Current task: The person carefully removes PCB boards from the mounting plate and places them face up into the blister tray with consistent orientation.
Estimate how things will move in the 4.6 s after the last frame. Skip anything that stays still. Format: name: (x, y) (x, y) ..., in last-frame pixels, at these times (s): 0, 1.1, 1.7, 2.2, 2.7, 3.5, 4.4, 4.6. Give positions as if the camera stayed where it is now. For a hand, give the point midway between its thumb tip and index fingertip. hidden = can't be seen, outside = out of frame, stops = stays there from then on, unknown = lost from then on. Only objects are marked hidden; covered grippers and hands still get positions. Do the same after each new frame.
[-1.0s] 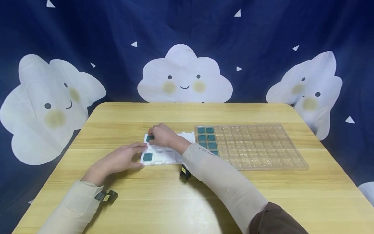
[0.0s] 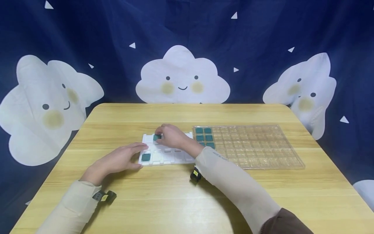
small green square PCB: (157, 138) (170, 139) (179, 139) (186, 140) (193, 142) (204, 152) (203, 160) (203, 160)
right hand: (154, 138) (167, 139) (176, 140) (183, 142) (191, 143) (199, 155) (201, 163) (201, 163)

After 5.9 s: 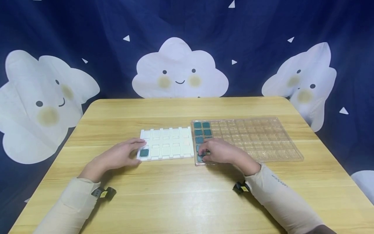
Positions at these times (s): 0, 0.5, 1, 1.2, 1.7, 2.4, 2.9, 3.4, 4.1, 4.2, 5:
right hand: (200, 159) (199, 156) (187, 152) (181, 150) (165, 148) (149, 152) (143, 152) (141, 153) (141, 156) (141, 156) (146, 151)

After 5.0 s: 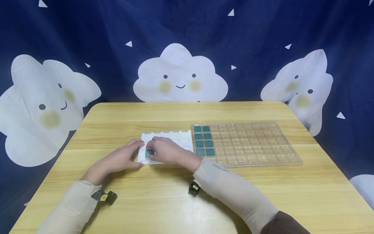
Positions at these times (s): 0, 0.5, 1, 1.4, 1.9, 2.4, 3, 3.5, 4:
small green square PCB: (150, 153) (157, 152) (168, 150) (175, 150) (184, 149) (191, 149) (203, 150) (210, 154) (213, 159)
right hand: (147, 154) (154, 153) (164, 151) (173, 151) (182, 149) (189, 150) (199, 152) (208, 156) (211, 161)

